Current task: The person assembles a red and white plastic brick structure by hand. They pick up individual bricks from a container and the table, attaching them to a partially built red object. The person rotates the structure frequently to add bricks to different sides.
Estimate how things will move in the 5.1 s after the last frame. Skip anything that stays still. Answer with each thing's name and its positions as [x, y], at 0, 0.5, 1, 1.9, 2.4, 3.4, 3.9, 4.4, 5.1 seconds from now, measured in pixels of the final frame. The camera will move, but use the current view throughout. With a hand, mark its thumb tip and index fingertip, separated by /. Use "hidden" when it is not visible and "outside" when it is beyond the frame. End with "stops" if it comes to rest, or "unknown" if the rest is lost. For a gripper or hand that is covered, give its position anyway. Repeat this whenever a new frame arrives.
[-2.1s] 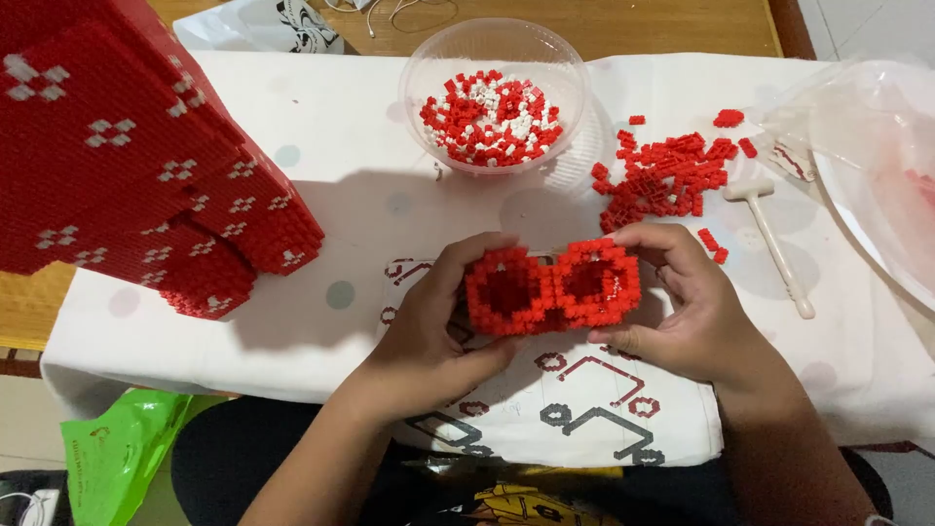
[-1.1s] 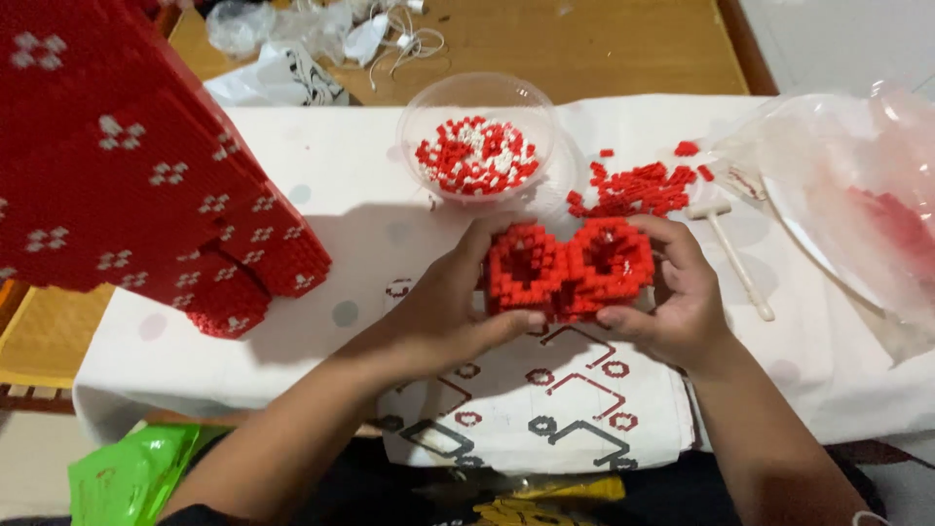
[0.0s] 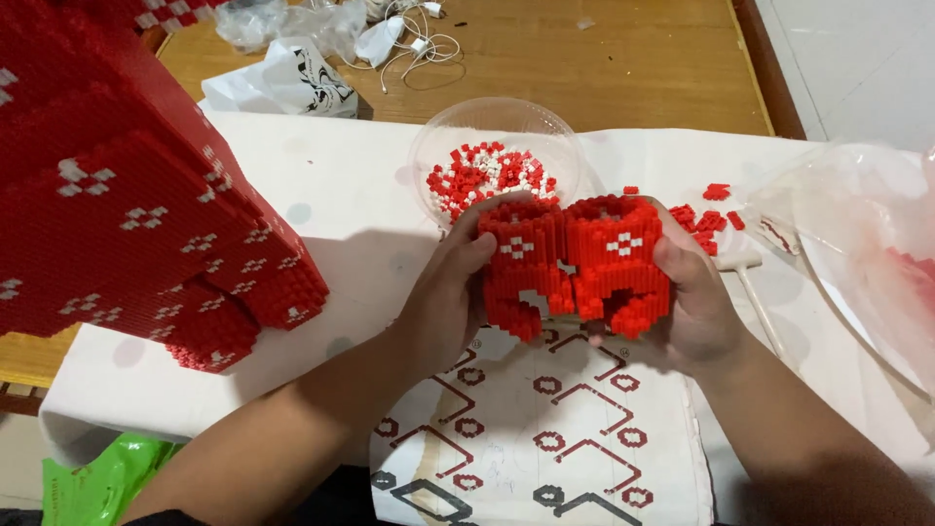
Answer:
red hollow brick arm piece with white flower motif: [523, 267] [522, 267] [512, 291] [525, 307] [488, 292] [479, 295] [553, 315] [551, 297] [585, 322]
red hollow brick arm piece with white flower motif: [618, 263] [614, 264] [621, 287] [628, 305] [645, 312] [636, 316] [667, 288] [680, 314] [674, 359]
left hand: [493, 229]/[526, 192] [498, 230]/[529, 193] [494, 327]/[515, 225] [538, 359]/[552, 264] [447, 253]/[520, 211] [466, 293]/[523, 238] [571, 359]/[571, 272] [586, 324]/[562, 262] [591, 392]/[592, 295]
right hand: [660, 245]/[603, 218] [657, 243]/[598, 214] [665, 346]/[632, 241] [667, 343]/[636, 265] [697, 290]/[602, 232] [630, 296]/[560, 282] [682, 261]/[595, 245] [674, 305]/[587, 275] [647, 366]/[548, 255]

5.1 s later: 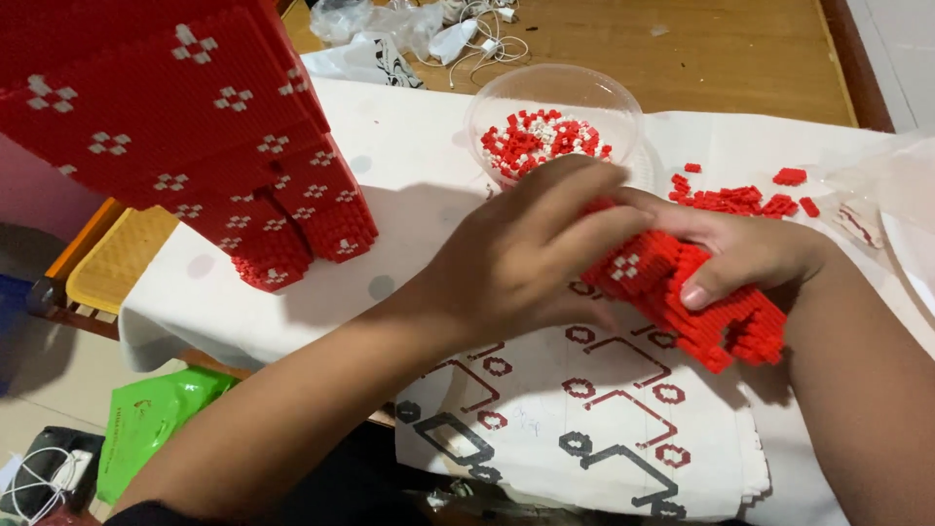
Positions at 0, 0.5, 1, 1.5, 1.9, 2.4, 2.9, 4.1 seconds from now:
red hollow brick arm piece with white flower motif: [621, 256] [622, 239] [635, 219] [657, 181] [669, 153] [662, 205] [594, 219] [570, 168]
red hollow brick arm piece with white flower motif: [716, 310] [737, 303] [750, 296] [761, 274] [758, 257] [733, 245] [643, 236] [707, 284]
clear plastic bowl of red and white bricks: [554, 127] [554, 127] [554, 127] [554, 127] [554, 127] [560, 137] [506, 132] [482, 119]
white printed instruction booklet: [570, 392] [570, 392] [558, 381] [509, 324] [517, 326] stops
left hand: [619, 316]/[630, 212] [420, 267]/[419, 253] [462, 278]/[433, 274] [437, 231]/[418, 197] [634, 172]/[603, 97] [567, 152]/[574, 130] [531, 167]/[489, 139] [587, 210]/[604, 117]
right hand: [684, 304]/[591, 207] [724, 282]/[588, 207] [736, 270]/[613, 184] [758, 242]/[627, 152] [770, 236]/[636, 151] [755, 253]/[645, 188] [663, 269]/[582, 183] [705, 327]/[675, 275]

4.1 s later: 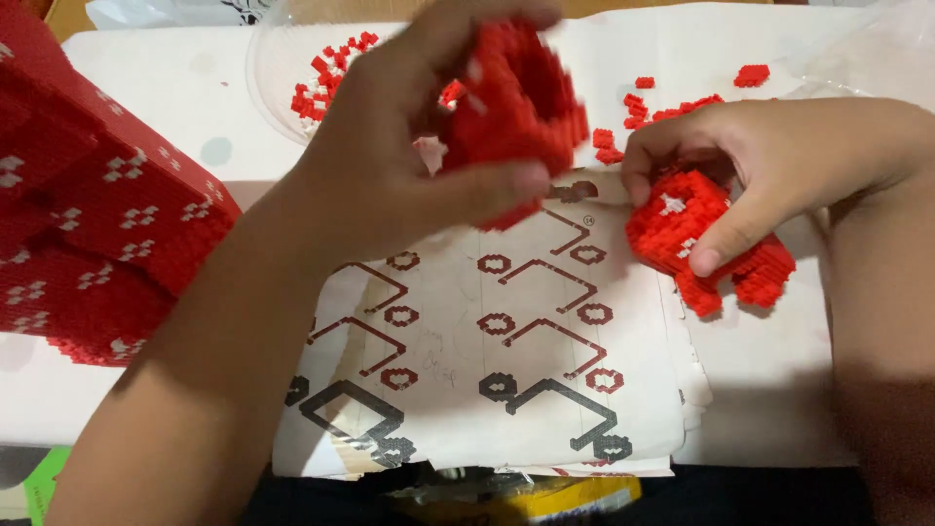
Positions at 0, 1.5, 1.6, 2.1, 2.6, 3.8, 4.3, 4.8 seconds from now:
red hollow brick arm piece with white flower motif: [511, 120] [528, 166] [539, 165] [554, 196] [602, 140] [531, 122] [504, 92] [498, 89]
red hollow brick arm piece with white flower motif: [707, 243] [714, 173] [714, 173] [714, 173] [714, 173] [703, 95] [658, 78] outside
left hand: [549, 182]/[549, 25] [523, 111]/[563, 105] [545, 133]/[563, 64] [560, 160]/[561, 35] [577, 161]/[580, 77] [478, 49]/[546, 61] [392, 73]/[515, 31] [409, 19]/[511, 31]
right hand: [691, 278]/[644, 218] [684, 89]/[693, 108] [686, 97]/[678, 88] [574, 250]/[561, 108] [602, 204]/[649, 35] [656, 176]/[675, 30] [601, 188]/[645, 1] [812, 23]/outside

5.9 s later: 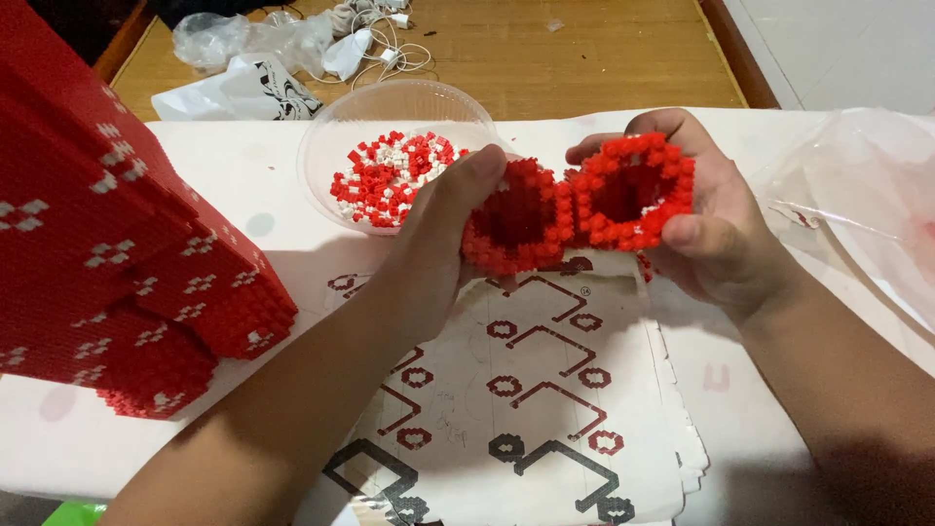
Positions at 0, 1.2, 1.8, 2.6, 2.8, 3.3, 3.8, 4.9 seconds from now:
red hollow brick arm piece with white flower motif: [516, 219] [512, 230] [499, 332] [500, 314] [500, 314] [500, 314] [525, 310] [484, 182]
red hollow brick arm piece with white flower motif: [631, 193] [634, 198] [676, 166] [683, 151] [680, 151] [664, 163] [657, 163] [598, 237]
clear plastic bowl of red and white bricks: [397, 158] [397, 158] [397, 158] [397, 158] [396, 157] [343, 159] stops
left hand: [497, 154]/[539, 201] [525, 228]/[526, 175] [531, 373]/[504, 295] [470, 208]/[490, 172] [444, 232]/[414, 219] [448, 199]/[425, 165] [553, 354]/[556, 280] [628, 308]/[595, 198]
right hand: [664, 227]/[634, 138] [669, 234]/[617, 160] [741, 151]/[640, 145] [754, 129]/[656, 127] [755, 125]/[659, 122] [727, 139]/[650, 133] [720, 142]/[655, 135] [686, 291]/[608, 207]

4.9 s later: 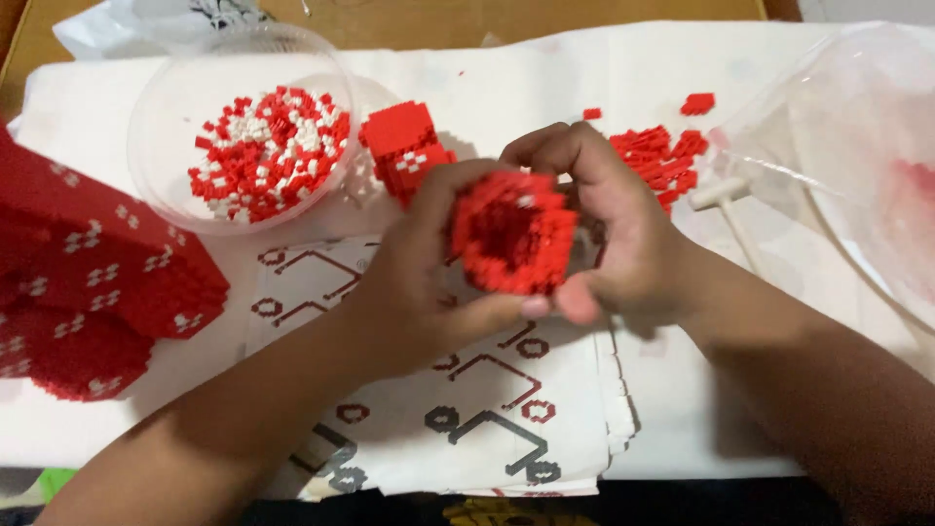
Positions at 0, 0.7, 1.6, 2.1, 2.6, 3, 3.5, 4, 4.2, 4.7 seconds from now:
red hollow brick arm piece with white flower motif: [513, 234] [487, 268] [471, 243] [490, 215] [494, 235] [491, 239] [483, 226] [483, 219] [483, 225] [480, 230]
small red brick: hidden hidden hidden [598, 160] [593, 150] [595, 183] [569, 210] [575, 205] [562, 231] [537, 252]
left hand: [542, 313]/[516, 181] [525, 345]/[551, 249] [476, 261]/[526, 233] [517, 279]/[517, 206] [518, 298]/[528, 202] [517, 307]/[527, 200] [514, 290]/[509, 176] [516, 277]/[491, 163] [516, 279]/[497, 181] [516, 283]/[491, 184]
right hand: [588, 314]/[535, 188] [610, 158]/[594, 151] [682, 203]/[652, 193] [594, 164]/[598, 153] [595, 160]/[608, 121] [590, 188]/[603, 164] [577, 201]/[585, 184] [581, 200]/[594, 189] [571, 213]/[580, 207] [554, 267]/[554, 246]

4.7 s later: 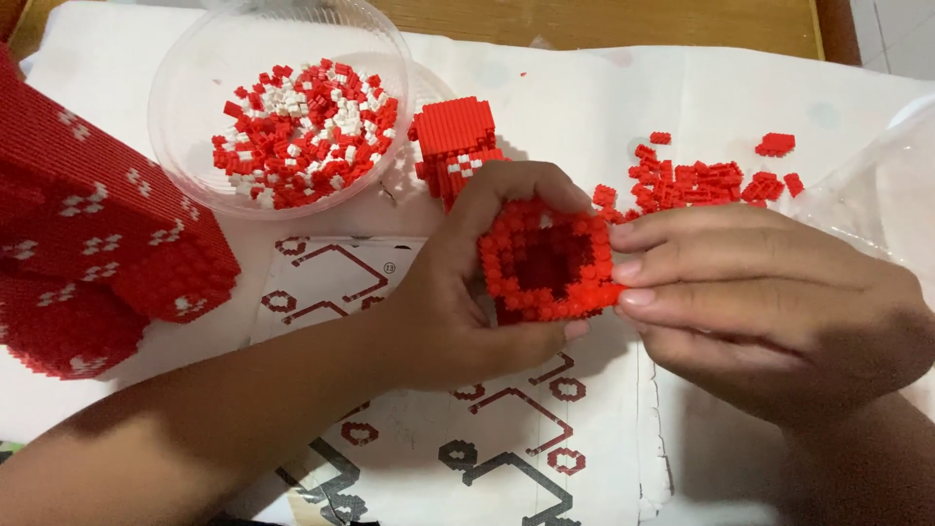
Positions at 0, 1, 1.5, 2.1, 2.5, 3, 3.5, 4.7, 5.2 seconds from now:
red hollow brick arm piece with white flower motif: [546, 263] [552, 259] [546, 256] [546, 255] [555, 253] [556, 252] [559, 255] [617, 240] [599, 321]
left hand: [579, 331]/[570, 213] [572, 297]/[584, 217] [569, 288]/[573, 204] [568, 285]/[574, 205] [583, 288]/[592, 211] [586, 299]/[596, 217] [585, 304]/[594, 219] [572, 296]/[587, 184] [550, 315]/[602, 259]
right hand: [620, 315]/[627, 292] [596, 289]/[602, 281] [638, 264]/[634, 216] [612, 270]/[595, 169] [600, 276]/[552, 224] [591, 284]/[571, 223] [594, 294]/[569, 237] [637, 316]/[586, 220] [714, 180]/[713, 168]

